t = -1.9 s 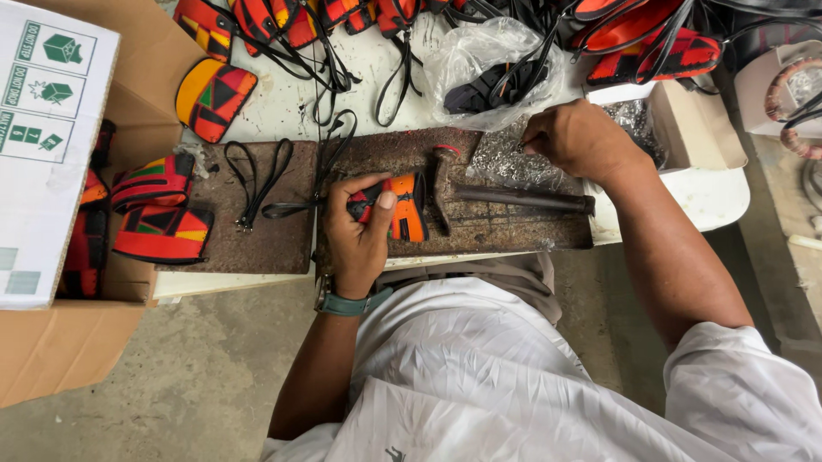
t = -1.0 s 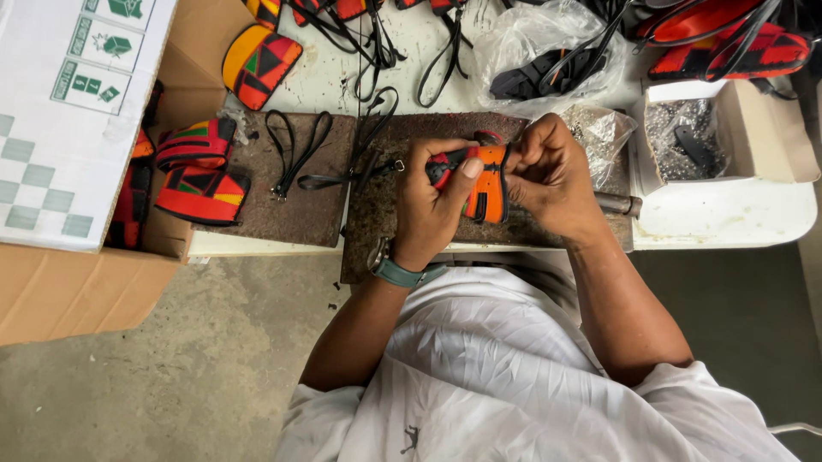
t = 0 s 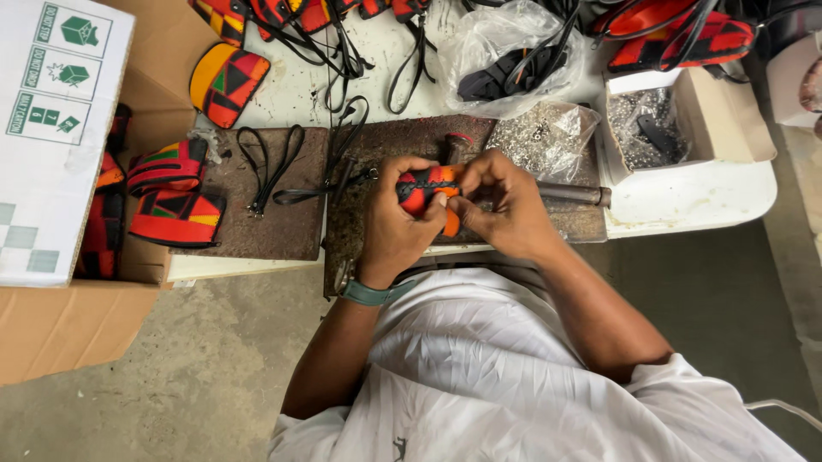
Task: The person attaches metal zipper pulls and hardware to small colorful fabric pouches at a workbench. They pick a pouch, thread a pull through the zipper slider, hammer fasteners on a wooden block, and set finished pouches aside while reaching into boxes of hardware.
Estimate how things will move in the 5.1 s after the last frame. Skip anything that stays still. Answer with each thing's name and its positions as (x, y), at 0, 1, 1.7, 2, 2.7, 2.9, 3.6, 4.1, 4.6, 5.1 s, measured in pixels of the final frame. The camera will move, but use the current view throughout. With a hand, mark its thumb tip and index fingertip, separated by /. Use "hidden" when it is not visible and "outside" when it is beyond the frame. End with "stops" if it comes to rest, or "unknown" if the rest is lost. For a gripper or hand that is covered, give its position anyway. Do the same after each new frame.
orange and red patterned pouch: (433, 194) (407, 204) (418, 170) (425, 169) (438, 174) (438, 173) (417, 173) (399, 243) (410, 182) (406, 185)
left hand: (442, 197)/(423, 165) (408, 192)/(388, 178) (405, 163)/(397, 140) (417, 164)/(406, 139) (431, 172)/(423, 148) (431, 168)/(422, 143) (405, 169)/(397, 149) (390, 194)/(378, 195) (388, 190)/(391, 205) (394, 220)/(390, 224)
right hand: (458, 201)/(471, 184) (542, 130)/(542, 125) (515, 136)/(514, 134) (467, 161)/(461, 155) (451, 157)/(477, 134) (465, 162)/(481, 136) (441, 188)/(446, 140) (419, 221)/(415, 187) (504, 63)/(499, 55) (502, 108)/(504, 99)

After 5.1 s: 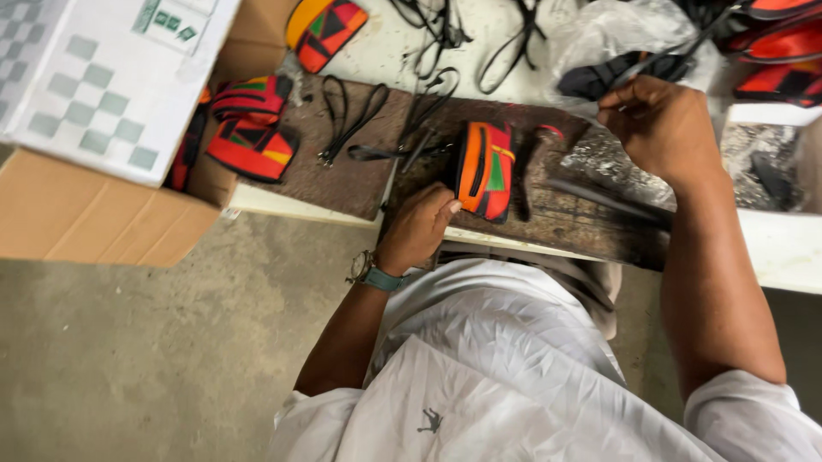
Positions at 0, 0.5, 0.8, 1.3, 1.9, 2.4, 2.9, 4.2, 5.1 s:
black wrist strap with metal ring: (429, 103) (429, 103) (421, 86) (503, 171) (466, 214) (476, 208) (476, 211) (495, 184) (500, 205)
small black leather tab: hidden hidden hidden hidden hidden hidden (645, 59) (547, 131) (542, 149)
left hand: (461, 204)/(455, 206) (383, 133)/(373, 129) (395, 111)/(392, 105) (504, 171)/(503, 151) (463, 160)/(466, 154) (478, 157)/(484, 153) (475, 157)/(478, 153) (492, 146)/(485, 131) (507, 148)/(499, 143)
right hand: (605, 114)/(610, 105) (604, 138)/(606, 135) (662, 121)/(671, 115) (508, 192)/(509, 185) (611, 91)/(613, 79) (618, 74)/(623, 62) (648, 50)/(652, 34) (554, 148)/(557, 123) (552, 175)/(564, 167)

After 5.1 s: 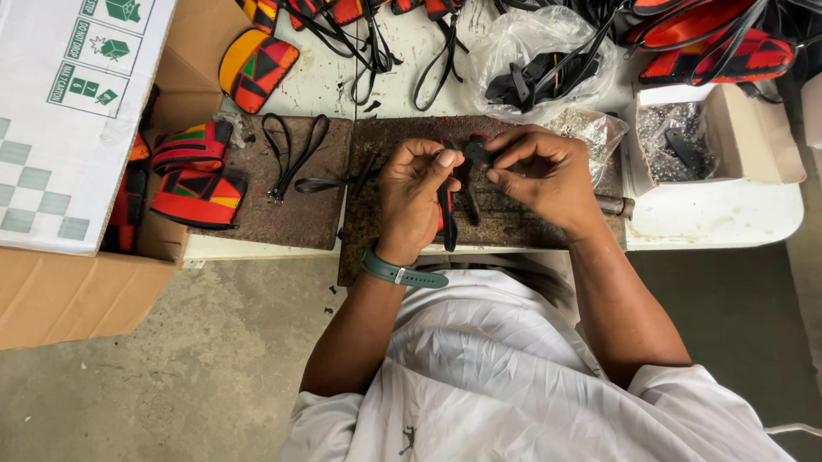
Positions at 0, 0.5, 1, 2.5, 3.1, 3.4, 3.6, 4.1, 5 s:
black wrist strap with metal ring: (447, 212) (453, 208) (455, 218) (453, 238) (476, 250) (474, 265) (481, 240) (493, 239) (495, 229)
small black leather tab: (478, 153) (490, 168) (471, 174) (470, 211) (488, 253) (493, 261) (497, 254) (507, 236) (509, 228)
left hand: (446, 157)/(438, 153) (433, 163)/(440, 144) (446, 175)/(456, 161) (455, 224)/(456, 202) (470, 263)/(468, 242) (478, 281)/(472, 262) (482, 256)/(475, 239) (497, 251)/(493, 232) (493, 245)/(491, 216)
right hand: (493, 176)/(501, 166) (496, 186)/(496, 166) (482, 188)/(486, 174) (474, 220)/(488, 214) (490, 255)/(502, 249) (494, 266)/(508, 267) (495, 251)/(508, 250) (509, 241)/(528, 237) (521, 243)/(530, 230)

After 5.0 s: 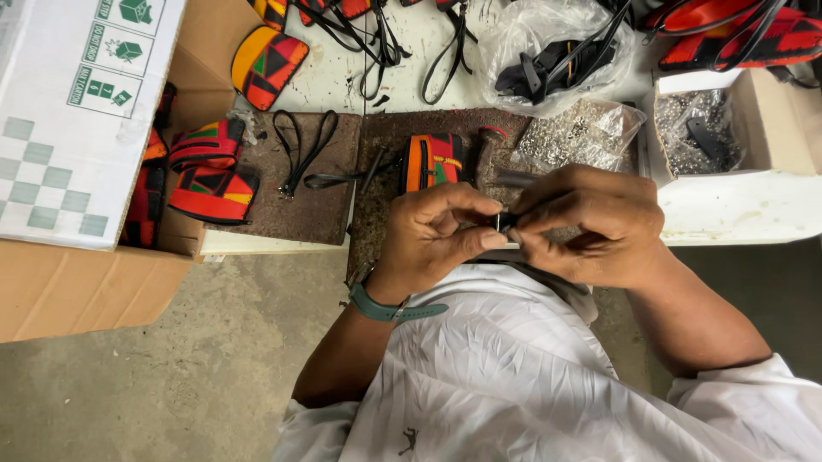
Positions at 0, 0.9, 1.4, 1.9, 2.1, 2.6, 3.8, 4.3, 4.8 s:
black wrist strap with metal ring: (496, 223) (505, 276) (505, 281) (497, 233) (497, 239) (493, 231) (471, 147) (536, 212) (563, 266)
small black leather tab: (509, 222) (516, 268) (517, 251) (519, 234) (503, 238) (510, 228) (498, 139) (518, 135) (521, 174)
left hand: (493, 239)/(492, 210) (500, 290)/(494, 259) (508, 294)/(503, 270) (498, 248)/(496, 214) (495, 254)/(492, 223) (495, 246)/(489, 214) (496, 152)/(484, 101) (411, 191)/(399, 182) (439, 172)/(449, 172)
right hand: (521, 237)/(530, 224) (524, 282)/(541, 267) (517, 291)/(532, 283) (526, 247)/(551, 232) (524, 251)/(542, 241) (536, 238)/(557, 225) (493, 181)/(500, 143) (526, 128)/(521, 130) (529, 168)/(526, 165)

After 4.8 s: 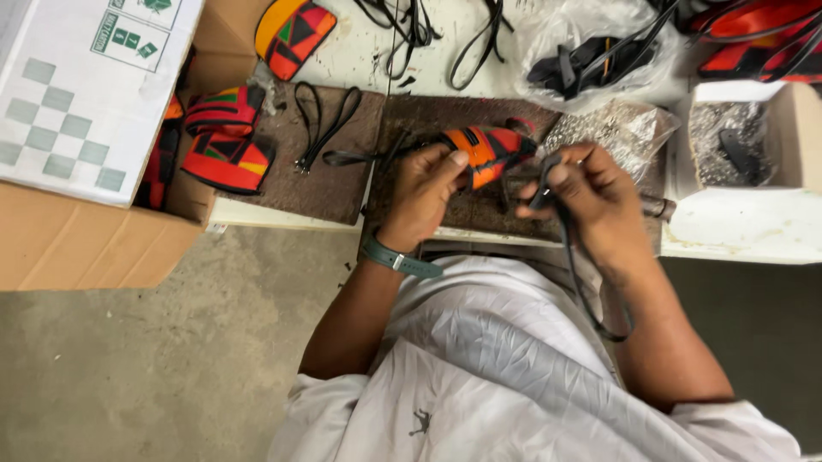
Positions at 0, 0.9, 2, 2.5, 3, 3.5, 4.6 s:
orange and red patterned pouch: (485, 153) (503, 153) (477, 126) (484, 148) (497, 139) (490, 134) (458, 110)
black wrist strap with metal ring: (581, 267) (567, 258) (479, 234) (472, 242) (524, 220) (444, 188) (527, 207)
small black leather tab: (548, 169) (521, 184) (450, 152) (450, 171) (482, 135) hidden hidden
left hand: (463, 160)/(473, 162) (507, 183)/(516, 177) (439, 146)/(453, 125) (439, 158)/(448, 144) (466, 129)/(483, 127) (434, 118)/(464, 113) (500, 163)/(501, 148)
right hand: (558, 164)/(554, 161) (529, 185)/(556, 171) (648, 60)/(634, 61) (740, 150)/(736, 151) (734, 145)/(745, 139) (744, 117)/(759, 120) (514, 167)/(562, 144)

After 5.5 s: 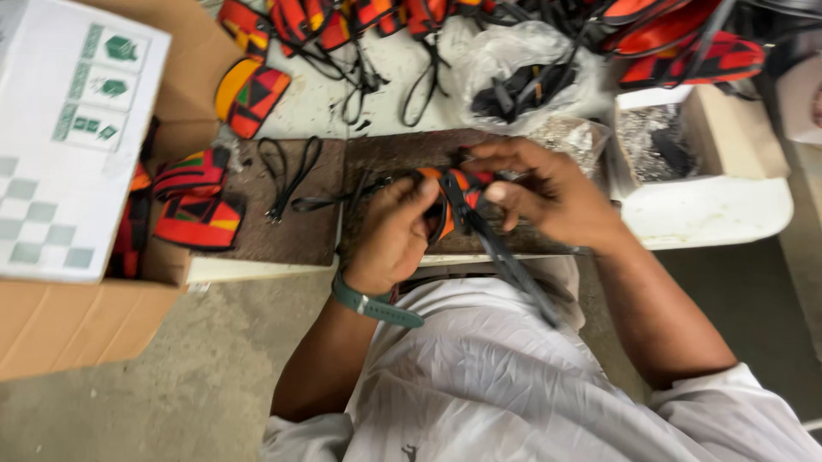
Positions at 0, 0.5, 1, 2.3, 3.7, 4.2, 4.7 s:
orange and red patterned pouch: (450, 199) (442, 188) (441, 200) (452, 216) (426, 201) (430, 193) (458, 179)
black wrist strap with metal ring: (506, 263) (425, 150) (423, 139) (446, 172) (395, 152) (397, 150) (426, 137)
small black leather tab: (451, 187) (445, 176) (438, 166) (453, 182) (408, 193) (409, 187) (440, 172)
left hand: (433, 185)/(450, 184) (432, 185)/(433, 178) (440, 191)/(440, 180) (440, 203)/(446, 201) (410, 205)/(406, 204) (415, 198)/(411, 195) (436, 183)/(438, 176)
right hand: (485, 203)/(477, 162) (462, 190)/(471, 138) (459, 180)/(451, 168) (462, 193)/(465, 177) (655, 140)/(660, 151) (661, 136)/(661, 129) (470, 203)/(475, 189)

